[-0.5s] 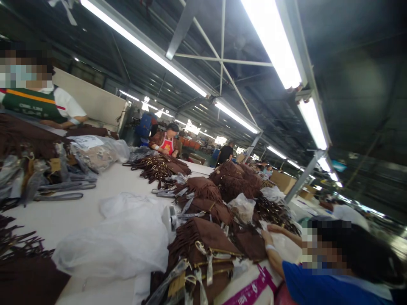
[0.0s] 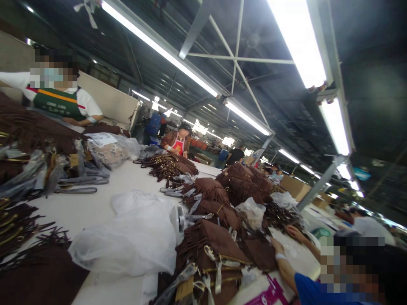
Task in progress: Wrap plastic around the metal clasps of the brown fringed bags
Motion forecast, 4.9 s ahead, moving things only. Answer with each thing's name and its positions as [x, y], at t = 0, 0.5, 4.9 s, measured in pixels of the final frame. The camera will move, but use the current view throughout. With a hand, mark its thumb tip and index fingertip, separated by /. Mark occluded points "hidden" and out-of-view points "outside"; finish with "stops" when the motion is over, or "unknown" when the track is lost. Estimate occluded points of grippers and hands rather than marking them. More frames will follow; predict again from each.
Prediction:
brown fringed bag: [41, 275] outside outside
large translucent white plastic bag: [130, 237] [130, 237] [140, 228]

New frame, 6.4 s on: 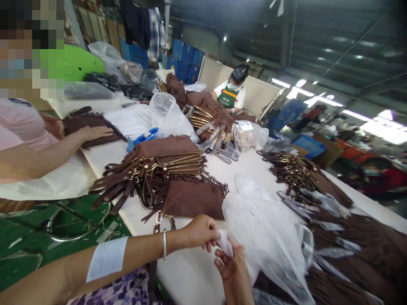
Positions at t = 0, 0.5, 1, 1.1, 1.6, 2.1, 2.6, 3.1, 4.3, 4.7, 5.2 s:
small clear plastic sleeve: [224, 242] [194, 253] [171, 246] [171, 248] [158, 256] [150, 256] [137, 255] [142, 242] [135, 248] [136, 247] [122, 252]
left hand: [220, 238]/[217, 241] [179, 245]/[178, 248] [163, 248]/[162, 246] [161, 249]/[161, 246] [155, 259]/[150, 257] [142, 249]/[134, 267] [145, 251]/[140, 251] [150, 233]/[150, 235] [137, 240]/[136, 244] [139, 239]/[137, 243] [132, 235]/[129, 244]
right hand: [237, 245]/[227, 238] [204, 245]/[200, 255] [179, 245]/[179, 256] [182, 245]/[181, 257] [172, 248]/[174, 264] [165, 250]/[165, 263] [160, 249]/[161, 251] [168, 223]/[173, 222] [155, 225]/[158, 232] [152, 222]/[157, 229] [150, 219]/[151, 237]

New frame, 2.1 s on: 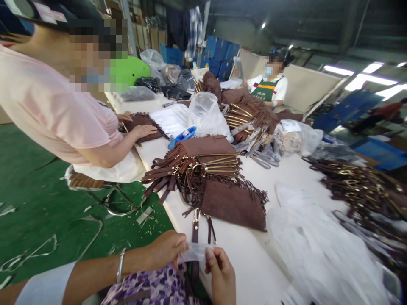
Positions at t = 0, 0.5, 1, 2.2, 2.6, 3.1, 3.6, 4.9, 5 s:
small clear plastic sleeve: [195, 252] [184, 248] [186, 237] [180, 241] [181, 240] [171, 242] stops
left hand: [189, 245]/[182, 259] [191, 247]/[185, 245] [193, 230]/[193, 231] [183, 234]/[181, 237] [185, 233]/[182, 237] [180, 229]/[175, 236] [176, 237]/[171, 241] [182, 235]/[175, 239] [183, 234]/[179, 241]
right hand: [210, 251]/[208, 264] [202, 248]/[201, 249] [209, 224]/[212, 223] [195, 222]/[197, 230] [193, 219]/[198, 227] [193, 217]/[194, 234] [193, 220]/[194, 231] stops

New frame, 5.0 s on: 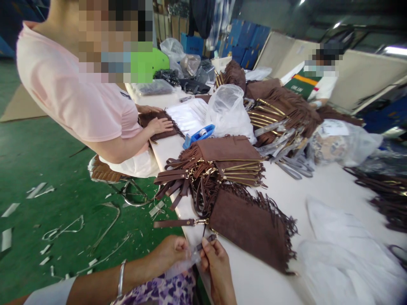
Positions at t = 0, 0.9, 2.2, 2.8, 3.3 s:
brown fringed bag: [251, 229] [234, 246] [237, 244] [236, 244] [238, 240]
left hand: [195, 254]/[189, 257] [186, 246]/[182, 257] [191, 243]/[190, 247] [194, 242]/[189, 247] [191, 235]/[189, 239]
right hand: [206, 239]/[207, 252] [196, 257]/[194, 247] [199, 251]/[194, 253] [197, 254]/[196, 256] [197, 246]/[194, 252]

